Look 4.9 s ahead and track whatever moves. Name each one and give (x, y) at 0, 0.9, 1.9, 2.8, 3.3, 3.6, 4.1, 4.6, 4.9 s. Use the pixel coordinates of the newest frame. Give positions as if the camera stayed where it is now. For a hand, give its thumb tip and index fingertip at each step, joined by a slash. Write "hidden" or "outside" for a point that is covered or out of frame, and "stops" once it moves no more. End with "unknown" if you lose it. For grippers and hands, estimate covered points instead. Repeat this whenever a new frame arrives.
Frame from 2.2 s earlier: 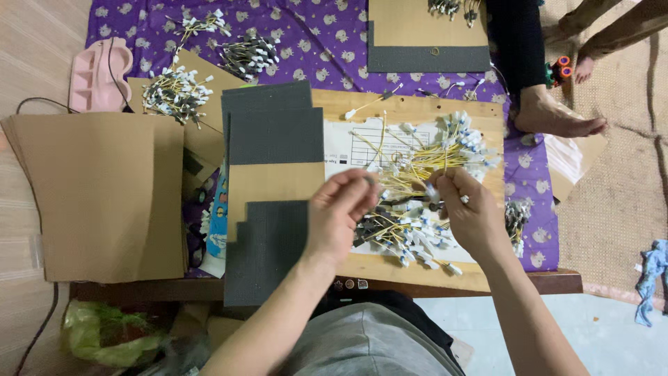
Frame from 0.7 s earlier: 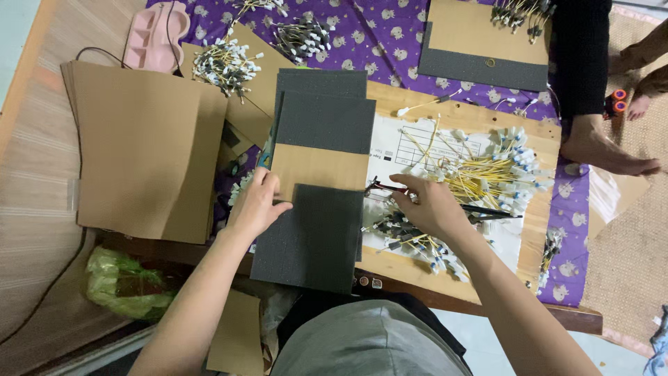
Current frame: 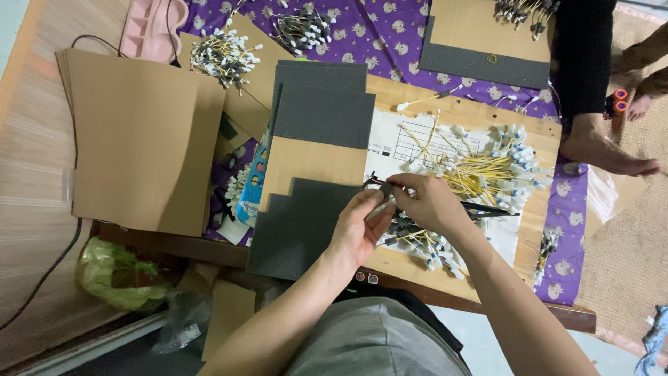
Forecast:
yellow wire with white connectors: (392, 185) (391, 185) (395, 188) (403, 207) (423, 207) hidden hidden hidden hidden
yellow wire with white connectors: hidden hidden hidden hidden (547, 195) (449, 204) (398, 189) (388, 188) (387, 184)
small gray foam piece: (385, 191) (386, 191) (394, 188) (403, 207) (422, 207) hidden hidden hidden hidden
left hand: (374, 195)/(374, 194) (381, 191)/(382, 195) (393, 199)/(394, 177) (396, 204)/(402, 175) (416, 208)/(416, 194) (429, 213)/(432, 196) (374, 181)/(378, 178) (314, 186)/(312, 176) (265, 220)/(265, 195)
right hand: (396, 193)/(390, 179) (397, 192)/(400, 184) (409, 196)/(408, 193) (415, 212)/(416, 208) (528, 167)/(508, 156) (457, 208)/(450, 191) (405, 201)/(405, 193) (392, 192)/(398, 183) (394, 192)/(398, 183)

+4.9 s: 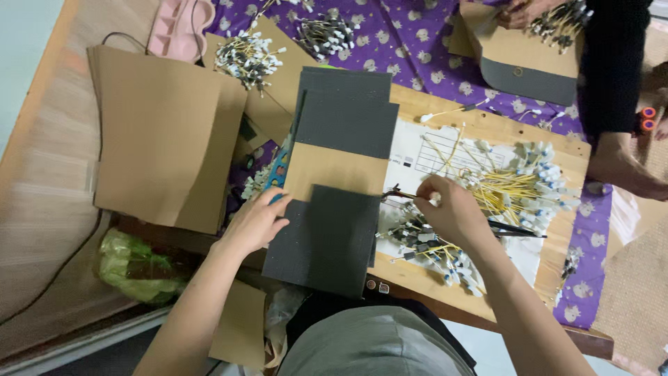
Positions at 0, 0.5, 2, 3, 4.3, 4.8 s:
yellow wire with white connectors: (410, 195) (412, 197) (413, 197) (418, 203) (444, 217) hidden
small gray foam piece: hidden (278, 215) (408, 201) (414, 203) (443, 216) hidden
left hand: (285, 223)/(287, 199) (286, 238)/(276, 228) (404, 199)/(398, 200) (412, 215)/(417, 190) (441, 221)/(443, 214) (422, 200)/(424, 197)
right hand: (417, 203)/(421, 195) (419, 203)/(424, 197) (418, 205)/(420, 198) (428, 208)/(430, 204) (568, 191)/(544, 176) (430, 219)/(425, 182)

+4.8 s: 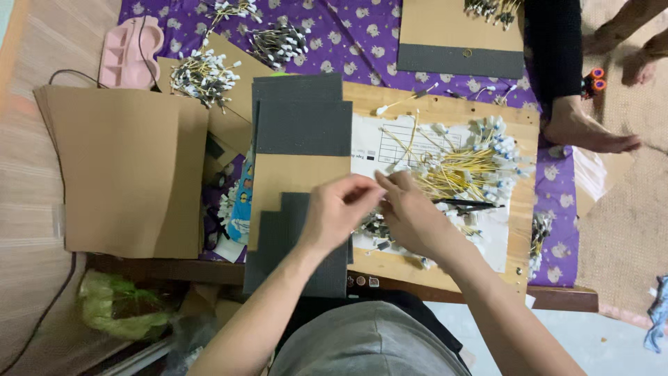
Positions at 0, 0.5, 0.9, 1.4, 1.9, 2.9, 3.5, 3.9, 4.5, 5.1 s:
yellow wire with white connectors: (384, 190) (371, 189) (373, 189) (370, 189) (373, 190) (375, 195) (376, 205) (375, 206) (377, 207) (383, 209)
small gray foam piece: hidden hidden (283, 205) (355, 208) (368, 197) (369, 190) (376, 205) (375, 208) (375, 212) (379, 213)
left hand: (375, 189)/(377, 185) (318, 188)/(320, 185) (286, 222)/(279, 202) (346, 213)/(340, 201) (362, 206)/(356, 202) (326, 170)/(371, 186) (346, 178)/(365, 176) (347, 182)/(364, 182) (361, 198)/(352, 169) (369, 200)/(377, 206)
right hand: (389, 206)/(378, 171) (376, 195)/(376, 181) (380, 196)/(380, 181) (377, 197)/(374, 190) (378, 198)/(375, 188) (387, 200)/(387, 193) (393, 212)/(391, 202) (394, 219)/(388, 210) (399, 225)/(387, 215) (398, 222)/(392, 218)

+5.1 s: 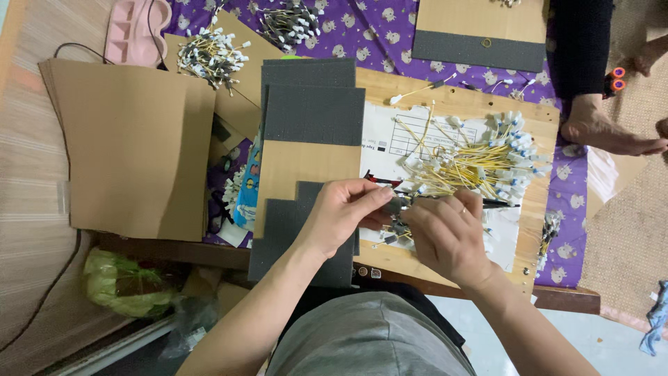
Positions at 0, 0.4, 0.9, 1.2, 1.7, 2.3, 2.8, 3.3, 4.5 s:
yellow wire with white connectors: (399, 202) (399, 209) (420, 213) hidden hidden hidden hidden hidden hidden
yellow wire with white connectors: (426, 126) (426, 126) (426, 126) (428, 113) (432, 88) (405, 180) (378, 180) (384, 181) (385, 186)
small gray foam piece: (395, 206) (400, 209) (419, 209) hidden hidden hidden hidden hidden hidden
small gray foam piece: hidden hidden hidden hidden hidden (282, 192) (355, 189) (379, 184) (381, 176)
left hand: (385, 192)/(392, 198) (399, 223)/(405, 205) (427, 221)/(416, 223) (336, 197)/(334, 191) (271, 227)/(270, 204) (282, 200)/(270, 200) (354, 201)/(355, 195) (377, 192)/(376, 191) (341, 166)/(382, 179)
right hand: (414, 216)/(408, 212) (412, 213)/(417, 211) (441, 142)/(440, 138) (421, 136)/(430, 133) (434, 106)/(429, 103) (402, 179)/(393, 169) (394, 187)/(393, 176) (396, 187)/(397, 176) (398, 189)/(399, 191)

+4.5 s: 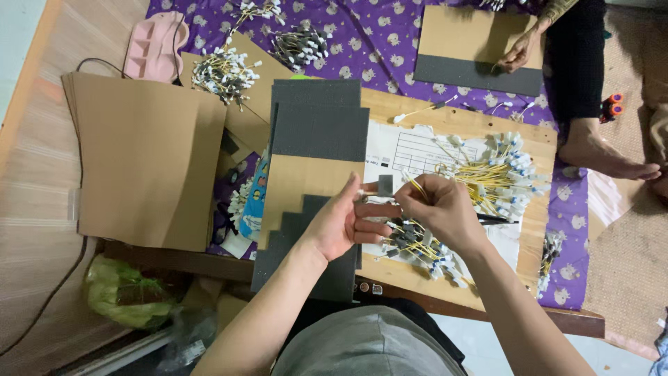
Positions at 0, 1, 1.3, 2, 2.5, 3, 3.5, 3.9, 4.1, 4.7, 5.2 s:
yellow wire with white connectors: (388, 193) (386, 204) (388, 207) hidden hidden hidden hidden hidden hidden hidden hidden
yellow wire with white connectors: (417, 187) (419, 206) (419, 199) (404, 191) (392, 184) (383, 192) (383, 193) (383, 195) (383, 195) (385, 195) (388, 197)
small gray foam piece: (385, 185) (385, 204) (387, 207) hidden hidden hidden hidden hidden hidden hidden hidden
small gray foam piece: hidden hidden hidden hidden hidden (271, 235) (271, 235) (269, 237) (268, 238) (372, 207) (381, 200)
left hand: (348, 175)/(386, 188) (359, 180)/(376, 178) (377, 201)/(387, 181) (350, 218)/(353, 209) (276, 263)/(268, 236) (277, 251)/(260, 235) (274, 249)/(265, 234) (273, 252)/(262, 246) (273, 252)/(260, 248) (366, 212)/(363, 206) (377, 205)/(374, 204)
right hand: (401, 198)/(402, 200) (404, 212)/(400, 204) (404, 210)/(404, 205) (464, 189)/(461, 172) (395, 187)/(392, 180) (387, 192)/(386, 189) (390, 196)/(391, 191) stops

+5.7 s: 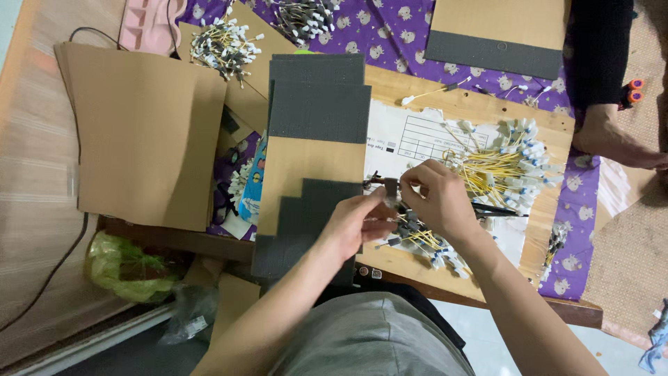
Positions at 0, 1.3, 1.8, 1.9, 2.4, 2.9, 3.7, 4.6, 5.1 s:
yellow wire with white connectors: (396, 186) (397, 203) (440, 225) hidden hidden hidden hidden hidden hidden
small gray foam piece: (390, 189) (398, 203) (439, 224) hidden hidden hidden hidden hidden hidden
bunch of yellow wires: hidden (489, 158) (489, 158) (489, 158) (489, 146) (532, 120) (594, 100) (529, 179) (425, 183)
left hand: (379, 189)/(389, 202) (400, 215)/(398, 167) (432, 231)/(436, 225) (429, 232)/(431, 225) (341, 214)/(338, 205) (287, 189)/(287, 183) (295, 188)/(294, 183) (303, 202)/(302, 172) (304, 202)/(291, 189)
right hand: (404, 184)/(404, 177) (413, 206)/(412, 211) (477, 167)/(473, 161) (478, 152)/(470, 148) (466, 146)/(462, 142) (521, 103)/(512, 108) (587, 75)/(576, 67) (497, 149)/(486, 152) (401, 177)/(411, 176)

